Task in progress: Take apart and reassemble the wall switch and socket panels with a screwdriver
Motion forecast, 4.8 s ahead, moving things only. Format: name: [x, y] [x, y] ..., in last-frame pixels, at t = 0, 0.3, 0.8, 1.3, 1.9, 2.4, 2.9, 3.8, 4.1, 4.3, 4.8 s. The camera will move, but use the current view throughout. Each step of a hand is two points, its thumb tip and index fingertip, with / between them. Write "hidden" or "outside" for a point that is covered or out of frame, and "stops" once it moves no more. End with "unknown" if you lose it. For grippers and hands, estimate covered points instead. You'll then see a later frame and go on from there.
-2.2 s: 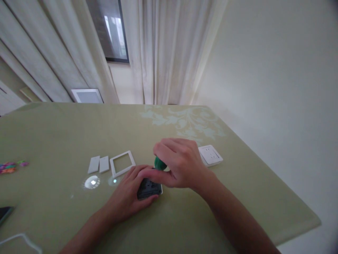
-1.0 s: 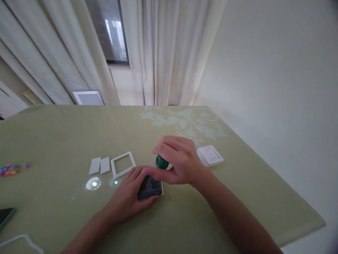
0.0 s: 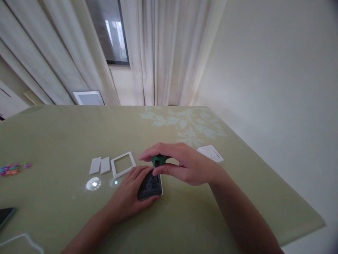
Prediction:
green-handled screwdriver: [158, 162] [163, 163] [156, 160] [162, 163] [161, 160] [164, 161] [159, 163] [162, 161] [159, 158] [163, 155] [163, 162]
right hand: [153, 172]/[141, 160] [145, 161]/[162, 157] [150, 172]/[142, 155] [145, 165]/[156, 156] [152, 168]/[154, 157] [161, 162]/[147, 152] [156, 168]/[147, 158] [162, 157]/[150, 143] [160, 155]/[151, 139] [165, 154]/[154, 136] [164, 159]/[150, 141]

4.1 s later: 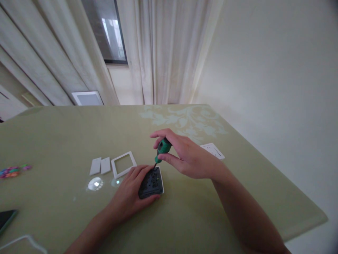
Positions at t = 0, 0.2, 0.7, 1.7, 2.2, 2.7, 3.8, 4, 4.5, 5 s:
green-handled screwdriver: [159, 157] [163, 155] [163, 161] [159, 160] [160, 159] [160, 160] [204, 143] [196, 146] [191, 147] [185, 150]
white switch rocker: [96, 166] [96, 166] [96, 166] [96, 166] [96, 166] [96, 166] [96, 166] [96, 166] [94, 174] [91, 189]
white square switch frame: [124, 164] [124, 164] [124, 164] [124, 164] [124, 164] [124, 164] [124, 164] [127, 171] [131, 175] [131, 175]
left hand: [154, 191]/[154, 168] [155, 191]/[154, 168] [154, 191]/[154, 168] [154, 192]/[154, 168] [154, 191]/[154, 167] [153, 191]/[154, 167] [139, 176]/[137, 165] [125, 173]/[126, 170] [106, 166]/[108, 158] [105, 171]/[105, 162]
right hand: [160, 155]/[151, 138] [165, 153]/[153, 135] [164, 159]/[149, 140] [163, 159]/[147, 147] [155, 164]/[152, 151] [157, 165]/[149, 147] [202, 150]/[201, 147] [195, 153]/[193, 149] [190, 154]/[188, 151] [184, 158]/[182, 155]

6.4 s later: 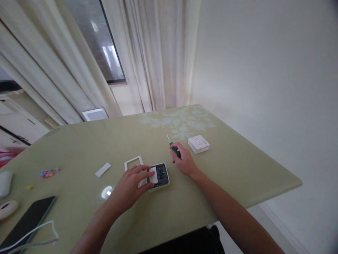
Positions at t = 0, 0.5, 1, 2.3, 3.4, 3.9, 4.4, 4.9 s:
green-handled screwdriver: [172, 145] [172, 145] [171, 145] [172, 144] [172, 144] [173, 144] [169, 146] [166, 150]
white switch rocker: [103, 169] [103, 169] [103, 169] [156, 178] [161, 177] stops
white square switch frame: [134, 165] [134, 165] [134, 165] [134, 165] [134, 165] [136, 166] [135, 168] [158, 176]
left hand: [149, 182]/[154, 174] [151, 180]/[159, 174] [154, 179]/[159, 176] [153, 183]/[156, 172] [158, 178]/[162, 178] [143, 165]/[140, 155] [141, 174]/[140, 158] [162, 189]/[166, 168]
right hand: [171, 151]/[170, 149] [171, 152]/[170, 149] [171, 152]/[169, 149] [172, 151]/[170, 149] [172, 151]/[170, 148] [172, 151]/[171, 149] [169, 153]/[169, 151] [166, 157]/[165, 155]

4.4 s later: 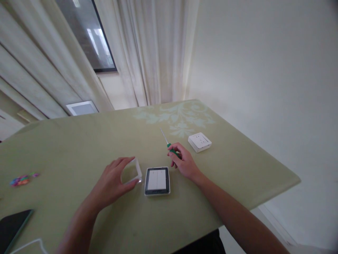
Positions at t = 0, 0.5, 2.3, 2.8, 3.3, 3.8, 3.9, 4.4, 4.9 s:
green-handled screwdriver: [169, 145] [166, 149] [175, 142] [163, 163] [159, 154] [167, 162] [166, 161] [162, 154] [179, 164]
wall switch base: [157, 181] [159, 183] [188, 147] stops
white switch rocker: [153, 180] [154, 183] [184, 145] stops
white switch rocker: [162, 179] [162, 181] [190, 143] stops
white square switch frame: [131, 171] [159, 181] [187, 144] stops
left hand: [138, 177]/[136, 159] [163, 194]/[166, 170] [175, 164]/[174, 146] unknown
right hand: [169, 153]/[169, 151] [166, 157]/[165, 155] [179, 150]/[170, 144] [165, 158]/[159, 158] [172, 148]/[167, 147] [164, 155]/[168, 154] [164, 156]/[166, 155] [168, 153]/[169, 147] [167, 152]/[165, 151]

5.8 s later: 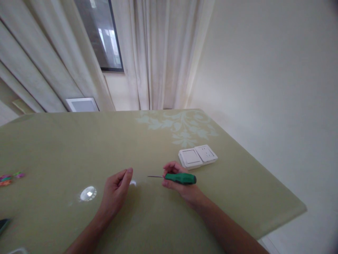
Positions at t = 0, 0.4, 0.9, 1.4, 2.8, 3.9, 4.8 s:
green-handled screwdriver: [171, 177] [166, 177] [165, 176] [165, 175] [193, 175] [199, 173] [203, 178]
wall switch base: [191, 159] [191, 159] [191, 159] [191, 159] hidden [152, 183] [148, 195]
white switch rocker: [187, 157] [187, 157] [187, 157] [187, 157] hidden [148, 181] [143, 194]
white switch rocker: [194, 156] [194, 156] [194, 156] [194, 156] hidden [156, 180] [152, 191]
white square switch frame: [191, 157] [191, 157] [191, 157] [191, 157] hidden [152, 181] [132, 168]
wall socket unit: [206, 155] [206, 155] [206, 155] [206, 155] [206, 155] [184, 162] [170, 178]
white square socket frame: [206, 153] [206, 153] [206, 153] [206, 153] [206, 153] [183, 159] [170, 176]
left hand: [132, 171]/[122, 186] [134, 172]/[125, 188] [148, 182]/[149, 185] [148, 182]/[149, 184] [167, 172]/[162, 181] [148, 192]/[150, 169] [132, 179]/[131, 159]
right hand: [161, 184]/[165, 170] [163, 181]/[166, 166] [163, 181]/[168, 173] [168, 175]/[172, 168] [192, 155]/[187, 146] [190, 151]/[191, 159] [186, 156]/[184, 154]

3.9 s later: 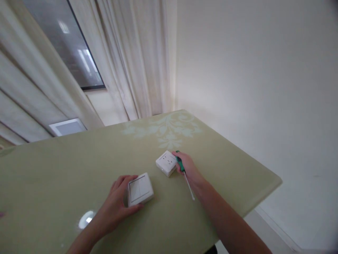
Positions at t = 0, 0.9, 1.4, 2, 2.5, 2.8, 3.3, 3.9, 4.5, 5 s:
green-handled screwdriver: [183, 170] [184, 174] [182, 172] [182, 167] [184, 167] [182, 171] [125, 181] [117, 193] [155, 212] [170, 217]
wall switch base: [140, 190] [134, 203] [134, 203] [134, 203] [134, 203] [134, 205] [127, 209] [125, 206] [130, 219] [131, 217]
white switch rocker: [135, 190] [128, 203] [128, 203] [128, 203] [128, 203] [127, 207] [121, 211] [118, 211] hidden hidden
white switch rocker: [144, 186] [137, 198] [137, 198] [137, 198] [137, 198] [136, 201] [128, 207] [126, 207] [131, 219] [130, 217]
white square switch frame: [140, 188] [117, 180] [100, 184] stops
wall socket unit: [167, 163] [155, 181] stops
white square socket frame: [167, 161] [155, 180] [155, 180] [147, 157] [143, 160] stops
left hand: [138, 200]/[137, 178] [118, 191]/[116, 172] [113, 183]/[109, 168] [151, 167]/[146, 152] [137, 187]/[139, 172] [136, 217]/[137, 187] [138, 211]/[137, 190] [137, 213]/[139, 194] [142, 222]/[144, 203] [143, 222]/[144, 200]
right hand: [173, 152]/[175, 159] [167, 158]/[167, 156] [169, 154]/[170, 152] [177, 148]/[177, 148] [178, 147]/[180, 150] [181, 145]/[184, 151] [124, 160]/[127, 161] [114, 198]/[122, 197] [153, 218]/[170, 206] [175, 218]/[177, 215]

